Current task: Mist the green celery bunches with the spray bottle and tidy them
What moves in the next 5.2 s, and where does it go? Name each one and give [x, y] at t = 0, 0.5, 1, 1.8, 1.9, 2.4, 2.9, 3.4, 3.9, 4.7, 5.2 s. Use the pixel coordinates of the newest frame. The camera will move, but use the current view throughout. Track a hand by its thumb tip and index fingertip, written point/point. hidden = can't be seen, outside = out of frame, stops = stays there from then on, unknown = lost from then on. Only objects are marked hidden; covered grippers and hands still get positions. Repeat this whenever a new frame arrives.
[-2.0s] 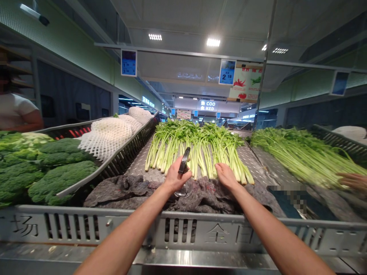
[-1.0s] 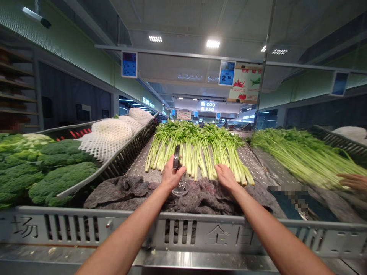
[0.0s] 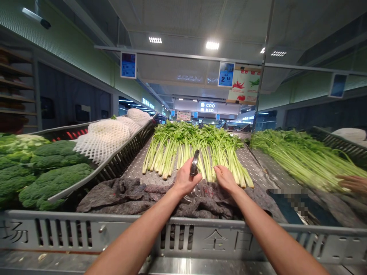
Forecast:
clear spray bottle with black trigger: [192, 177] [191, 178] [204, 177] [222, 177] [224, 176] [229, 178] [232, 178] [233, 178] [232, 180] [217, 142] [228, 150]
left hand: [199, 174]/[198, 164] [201, 170]/[196, 162] [207, 174]/[205, 160] [188, 164]/[185, 157] [187, 164]/[184, 157] [184, 162]/[181, 156] [185, 164]/[183, 158] [182, 162]/[180, 156] [181, 162]/[179, 158] outside [202, 175]/[202, 165]
right hand: [215, 166]/[213, 172] [208, 168]/[206, 163] [201, 173]/[197, 163] [222, 163]/[222, 159] [224, 163]/[225, 158] [229, 163]/[230, 161] [234, 163]/[235, 161] [234, 163]/[236, 161] [233, 163]/[234, 161] [223, 126]/[224, 121] [231, 135]/[233, 129]

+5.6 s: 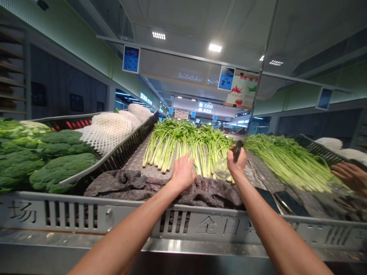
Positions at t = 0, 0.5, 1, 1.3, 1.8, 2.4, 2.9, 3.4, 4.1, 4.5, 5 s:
clear spray bottle with black trigger: [228, 163] [228, 175] [227, 178] [227, 178] [227, 178] [226, 179] [226, 179] [228, 174] [231, 164] [221, 166] [227, 172]
left hand: [193, 172]/[194, 161] [180, 160]/[177, 154] [181, 163]/[178, 156] [183, 163]/[180, 157] [183, 165]/[180, 158] [184, 165]/[180, 158] [185, 167]/[181, 157] [199, 204]/[204, 196] [218, 196]/[216, 184] [215, 203]/[212, 188] [201, 208]/[201, 208]
right hand: [230, 152]/[231, 148] [231, 162]/[231, 161] [229, 164]/[229, 162] [230, 164]/[230, 162] [230, 164]/[229, 162] [228, 165]/[228, 162] [228, 165]/[228, 161] [231, 164]/[232, 160] [235, 154]/[237, 148] [224, 156]/[225, 151] [230, 163]/[232, 158]

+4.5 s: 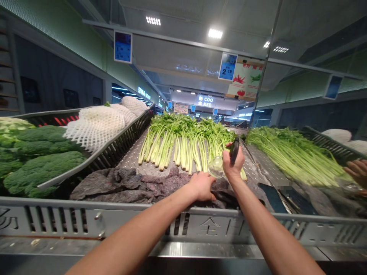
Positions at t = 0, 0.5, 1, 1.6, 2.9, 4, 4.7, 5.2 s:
clear spray bottle with black trigger: [222, 161] [229, 168] [231, 170] [228, 171] [227, 171] [228, 174] stops
left hand: [216, 201]/[213, 185] [202, 207]/[201, 207] [173, 186]/[178, 182] [158, 189]/[156, 177] [184, 156]/[180, 150] [178, 155]/[176, 148] stops
right hand: [226, 151]/[228, 144] [233, 158]/[235, 152] [236, 159]/[237, 154] [232, 159]/[233, 154] [230, 159]/[232, 153] [232, 160]/[232, 156] stops

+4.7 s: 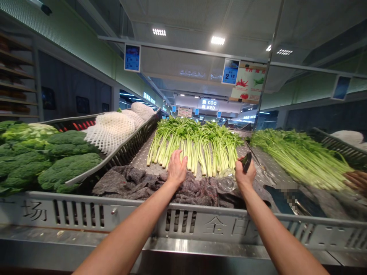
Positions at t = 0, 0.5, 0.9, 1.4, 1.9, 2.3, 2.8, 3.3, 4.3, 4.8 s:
right hand: [238, 162]/[240, 159] [236, 162]/[237, 158] [234, 162]/[234, 160] [235, 162]/[235, 161] [236, 163]/[235, 159] [235, 163]/[235, 157] [233, 163]/[232, 159] [229, 164]/[228, 160] [233, 163]/[233, 158] [234, 163]/[234, 159]

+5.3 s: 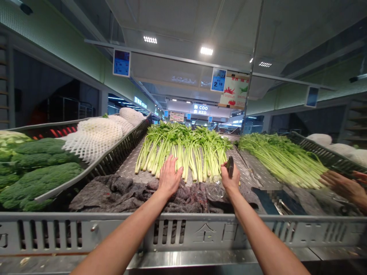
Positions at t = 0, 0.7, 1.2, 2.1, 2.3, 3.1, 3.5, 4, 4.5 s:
clear spray bottle with black trigger: [221, 183] [215, 180] [214, 181] [182, 177] [176, 174] [171, 174] [171, 173] [172, 174] [174, 175]
left hand: [180, 167]/[178, 159] [179, 167]/[177, 159] [180, 168]/[177, 159] [188, 173]/[185, 159] [182, 167]/[178, 158] [176, 170]/[174, 160] [176, 169]/[174, 159] [177, 171]/[174, 159] [180, 171]/[176, 160]
right hand: [223, 167]/[223, 165] [214, 164]/[213, 161] [209, 165]/[210, 161] [171, 165]/[175, 157] [170, 165]/[175, 150] [204, 167]/[205, 166] [204, 168]/[204, 167] [204, 169]/[205, 168] [212, 168]/[213, 165]

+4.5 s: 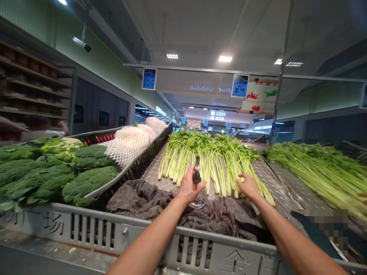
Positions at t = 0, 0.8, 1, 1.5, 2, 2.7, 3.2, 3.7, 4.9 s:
clear spray bottle with black trigger: [197, 185] [199, 187] [199, 176] [206, 180] [210, 182] [211, 187] [216, 188] [196, 179] [192, 176]
left hand: [204, 182]/[200, 169] [205, 180]/[203, 171] [206, 172]/[202, 164] [213, 176]/[209, 167] [217, 179]/[215, 171] [219, 183]/[218, 174] [224, 186]/[223, 175] [202, 173]/[199, 166] [196, 169]/[192, 165]
right hand: [238, 180]/[238, 177] [237, 182]/[238, 178] [236, 179]/[236, 173] [226, 177]/[226, 168] [228, 176]/[229, 167] [230, 178]/[230, 169] [230, 178]/[230, 170] [234, 180]/[234, 172] [236, 180]/[235, 173]

